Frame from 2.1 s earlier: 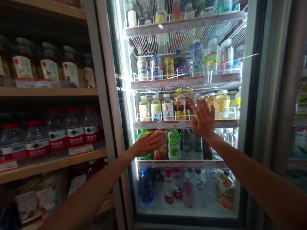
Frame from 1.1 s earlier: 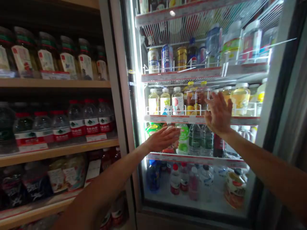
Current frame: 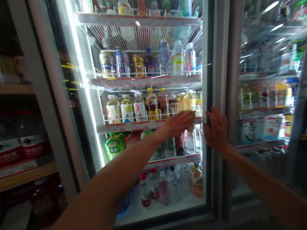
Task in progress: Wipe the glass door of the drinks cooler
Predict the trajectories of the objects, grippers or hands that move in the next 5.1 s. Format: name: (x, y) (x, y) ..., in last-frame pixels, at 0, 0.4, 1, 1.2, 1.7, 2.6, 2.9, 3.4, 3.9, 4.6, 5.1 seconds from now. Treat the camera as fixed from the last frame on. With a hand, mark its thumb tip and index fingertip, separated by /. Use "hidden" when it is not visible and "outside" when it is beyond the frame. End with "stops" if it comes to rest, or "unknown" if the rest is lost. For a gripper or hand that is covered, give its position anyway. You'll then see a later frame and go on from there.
crumpled beige cleaning cloth: (187, 121) (191, 121) (144, 148) (121, 128) (111, 165) (118, 118) (116, 108) (137, 136) (116, 103) (126, 113) (155, 109)
left hand: (186, 125)/(194, 118) (190, 130)/(197, 125) (139, 147)/(149, 142) (121, 140)/(127, 131) (108, 161)/(116, 155) (123, 132)/(125, 121) (122, 125)/(123, 114) (136, 136)/(144, 129) (121, 119)/(124, 107) (128, 133)/(114, 115) (125, 140)/(110, 122)
right hand: (204, 124)/(205, 113) (209, 124)/(210, 111) (167, 127)/(164, 114) (158, 126)/(153, 114) (155, 127)/(149, 117) (155, 127)/(149, 116) (155, 127)/(149, 116) (154, 128)/(149, 116) (155, 127)/(149, 116) (122, 125)/(117, 111) (152, 121)/(151, 110)

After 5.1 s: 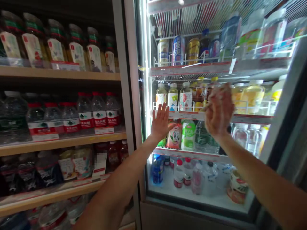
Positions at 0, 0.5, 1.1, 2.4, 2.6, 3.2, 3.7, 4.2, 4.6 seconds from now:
crumpled beige cleaning cloth: (219, 97) (192, 111) (242, 132) (233, 152) (194, 147) (160, 151) (166, 144) (231, 137) (224, 122)
left hand: (177, 124)/(169, 106) (176, 124)/(169, 107) (171, 141)/(166, 125) (169, 151)/(165, 138) (168, 151)/(165, 137) (151, 158)/(147, 146) (151, 156)/(147, 144) (170, 137)/(160, 122) (167, 135)/(157, 121)
right hand: (211, 109)/(211, 98) (196, 120)/(193, 108) (222, 137)/(228, 125) (220, 158)/(225, 148) (194, 160)/(196, 149) (164, 162)/(157, 151) (168, 156)/(163, 145) (224, 147)/(227, 136) (223, 133)/(223, 121)

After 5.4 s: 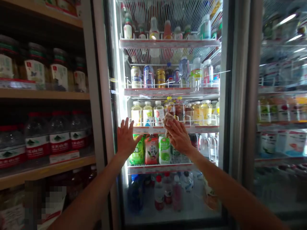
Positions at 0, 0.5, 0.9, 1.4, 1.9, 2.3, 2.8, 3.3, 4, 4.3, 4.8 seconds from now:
crumpled beige cleaning cloth: (169, 122) (177, 110) (163, 115) (183, 100) (159, 88) (125, 122) (152, 112) (170, 94) (221, 88) (158, 89) (146, 108)
left hand: (142, 133)/(134, 120) (144, 130)/(135, 117) (145, 129)/(133, 114) (142, 126)/(132, 112) (128, 127)/(117, 112) (114, 142)/(105, 125) (120, 141)/(113, 125) (140, 121)/(135, 108) (141, 111)/(134, 98) (140, 110)/(133, 98) (140, 117)/(134, 103)
right hand: (174, 132)/(170, 122) (176, 123)/(174, 111) (165, 124)/(161, 114) (175, 112)/(174, 101) (154, 101)/(152, 86) (130, 134)/(119, 127) (150, 127)/(145, 118) (171, 108)/(167, 99) (208, 94)/(209, 85) (159, 102)/(154, 93) (151, 116)/(145, 109)

